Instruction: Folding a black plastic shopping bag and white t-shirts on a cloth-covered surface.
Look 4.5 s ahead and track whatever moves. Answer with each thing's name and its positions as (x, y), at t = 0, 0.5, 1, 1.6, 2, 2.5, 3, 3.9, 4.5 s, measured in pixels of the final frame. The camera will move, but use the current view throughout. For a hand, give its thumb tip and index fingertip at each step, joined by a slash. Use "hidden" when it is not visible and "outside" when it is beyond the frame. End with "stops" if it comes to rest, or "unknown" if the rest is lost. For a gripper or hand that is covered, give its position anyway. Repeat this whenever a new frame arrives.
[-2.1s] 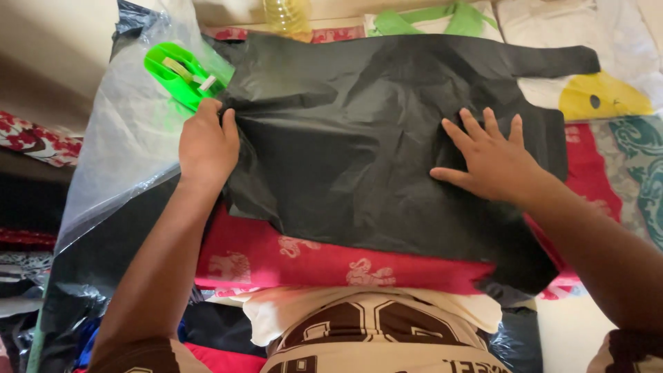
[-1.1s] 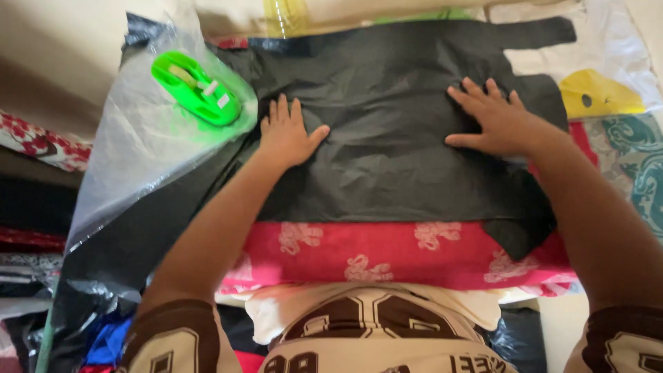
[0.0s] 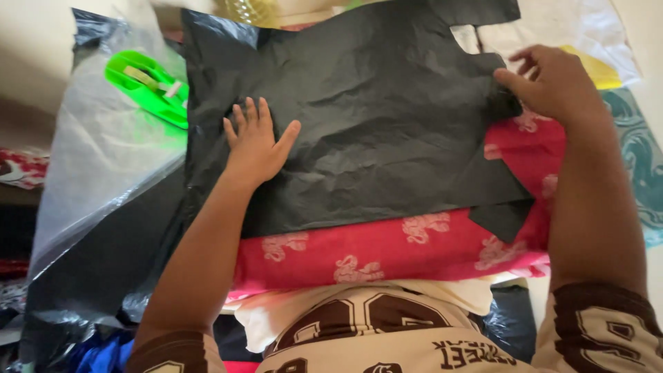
black plastic shopping bag: (347, 119) (344, 119) (339, 121) (339, 122) (341, 122) (341, 120) (339, 124) (342, 123) (335, 129)
wrapped white shirt with green collar: (357, 4) (357, 4) (357, 4) (357, 4) (357, 4) (357, 4) outside (518, 75) (559, 70)
left hand: (295, 129)/(259, 105) (302, 142)/(267, 106) (303, 141)/(269, 106) (301, 141)/(267, 107) (302, 142)/(267, 106) (302, 143)/(268, 107) (304, 143)/(268, 107) (300, 140)/(267, 106) (285, 141)/(260, 108)
right hand: (504, 78)/(517, 66) (477, 177)/(496, 165) (528, 164)/(527, 160) (551, 138)/(551, 140) (568, 142)/(562, 140) (500, 50)/(491, 42) (451, 39)/(467, 48) (560, 51)/(578, 63) (627, 42)/(642, 30)

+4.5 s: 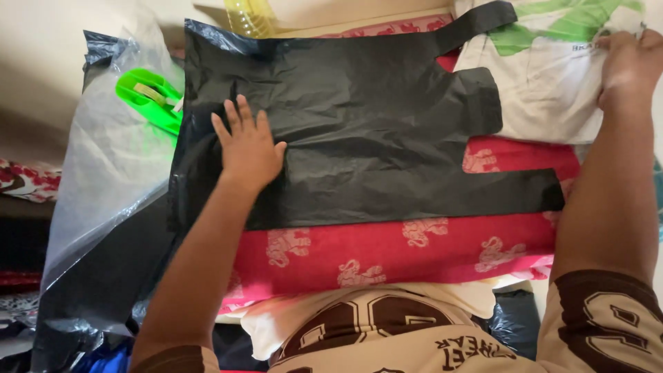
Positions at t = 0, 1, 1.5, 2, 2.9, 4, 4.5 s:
wrapped white shirt with green collar: (549, 70) (526, 79) (528, 81) (531, 83) (531, 85) (541, 76) (580, 72)
left hand: (282, 145)/(257, 112) (304, 134)/(285, 103) (311, 141)/(288, 109) (298, 136)/(286, 117) (292, 136)/(281, 107) (315, 150)/(285, 115) (316, 148)/(288, 114)
right hand: (614, 45)/(628, 33) (581, 50)/(593, 58) (584, 46)/(601, 46) (587, 51)/(596, 48) (586, 55)/(601, 51) (589, 52)/(594, 53) (662, 38)/outside

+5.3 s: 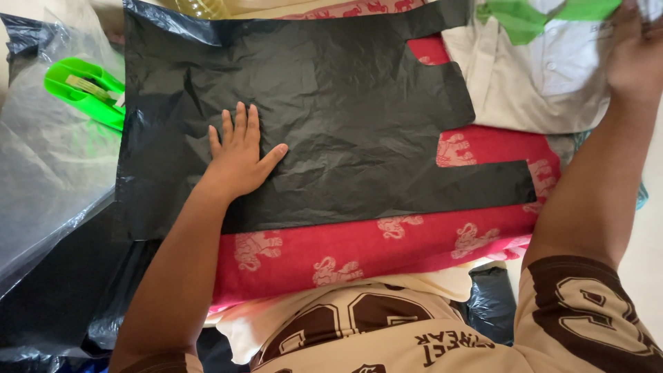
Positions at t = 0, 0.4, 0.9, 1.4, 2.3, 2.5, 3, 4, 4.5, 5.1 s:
wrapped white shirt with green collar: (537, 60) (534, 64) (547, 59) (552, 56) (554, 46) (555, 44) (556, 38) (507, 109) (495, 115) (488, 122)
left hand: (281, 147)/(249, 111) (283, 145)/(271, 113) (452, 140)/(441, 123) (468, 120)/(461, 116) (433, 90)/(424, 101) (433, 89)/(423, 104) (432, 91)/(422, 98) (394, 121)/(377, 88) (383, 114)/(376, 85) (476, 212)/(471, 215)
right hand: (636, 4)/(621, 4) (614, 10)/outside (629, 4)/outside outside unknown

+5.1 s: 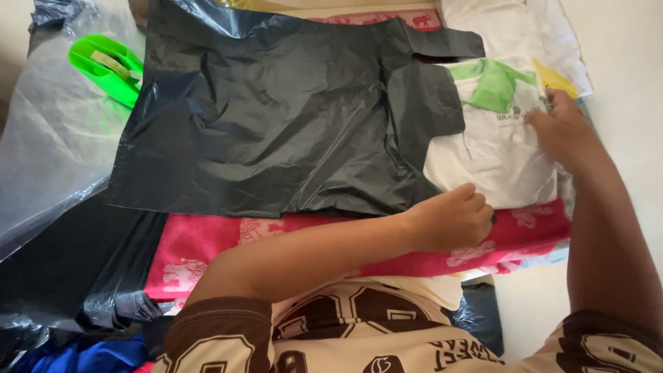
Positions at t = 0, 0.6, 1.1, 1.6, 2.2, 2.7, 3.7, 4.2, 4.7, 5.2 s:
black plastic shopping bag: (295, 116) (287, 119) (290, 118) (291, 120) (290, 120) (292, 119) (329, 108) (345, 108) (391, 103) (363, 104)
wrapped white shirt with green collar: (489, 137) (441, 158) (438, 171) hidden hidden hidden hidden hidden hidden hidden
left hand: (474, 219)/(469, 222) (496, 234)/(484, 209) (410, 230)/(407, 161) (428, 228)/(412, 145) (407, 227)/(412, 167) (369, 177)/(354, 124) (363, 172)/(334, 115) (351, 160)/(321, 107) (343, 153)/(312, 104) (356, 182)/(331, 112)
right hand: (530, 115)/(545, 95) (447, 133)/(435, 117) (444, 152)/(441, 145) (432, 148)/(422, 143) (436, 114)/(456, 126) (439, 118)/(442, 123) (447, 78)/(457, 93) (465, 40)/(470, 44) unknown

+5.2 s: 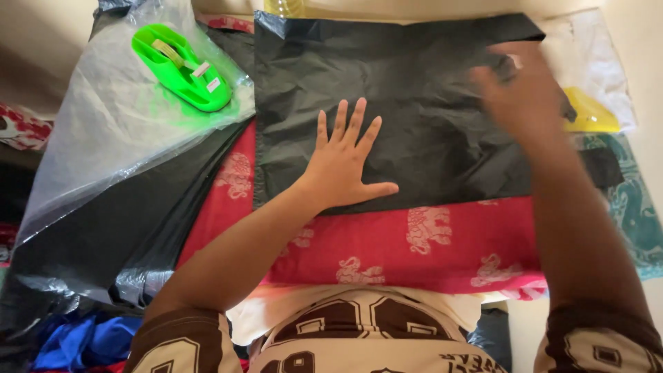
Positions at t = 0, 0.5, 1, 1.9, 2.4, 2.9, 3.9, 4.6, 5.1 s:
black plastic shopping bag: (409, 114) (406, 110) (402, 109) (407, 112) (405, 112) (405, 112) (404, 111) (449, 109) (448, 112)
left hand: (392, 190)/(376, 119) (383, 198)/(383, 127) (390, 202)/(381, 128) (386, 194)/(375, 129) (385, 190)/(373, 126) (386, 191)/(373, 126) (386, 191)/(373, 127) (383, 190)/(377, 128) (381, 195)/(376, 135)
right hand: (483, 76)/(499, 54) (394, 67)/(396, 50) (431, 69)/(442, 45) (517, 113)/(539, 142) (514, 111)/(528, 131) (514, 110)/(528, 133) (511, 116)/(525, 133) (594, 81)/(633, 82) (472, 99)/(487, 92)

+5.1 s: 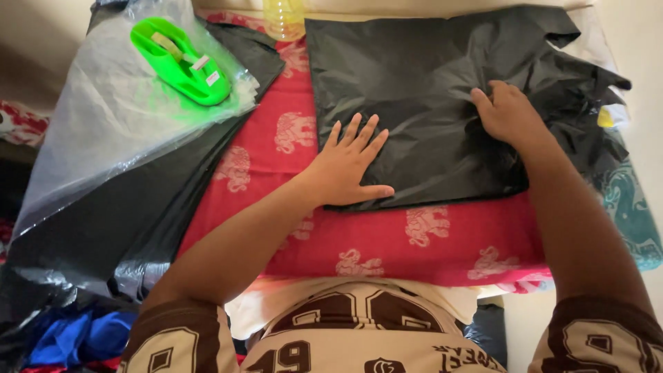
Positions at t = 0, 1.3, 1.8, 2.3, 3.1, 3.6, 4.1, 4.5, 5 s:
black plastic shopping bag: (454, 109) (452, 115) (450, 115) (449, 113) (446, 112) (446, 111) (448, 112) (456, 103) (463, 94)
left hand: (388, 192)/(383, 132) (390, 215)/(405, 153) (391, 170)/(390, 127) (374, 122)/(371, 82) (373, 117)/(369, 84) (373, 116)/(368, 85) (366, 111)/(354, 79) (379, 85)/(387, 56) (399, 78)/(409, 54)
right hand: (478, 96)/(493, 89) (490, 110)/(506, 90) (456, 147)/(471, 113) (376, 123)/(387, 80) (376, 119)/(382, 86) (376, 118)/(381, 86) (400, 98)/(397, 73) (374, 169)/(382, 109) (374, 166)/(373, 117)

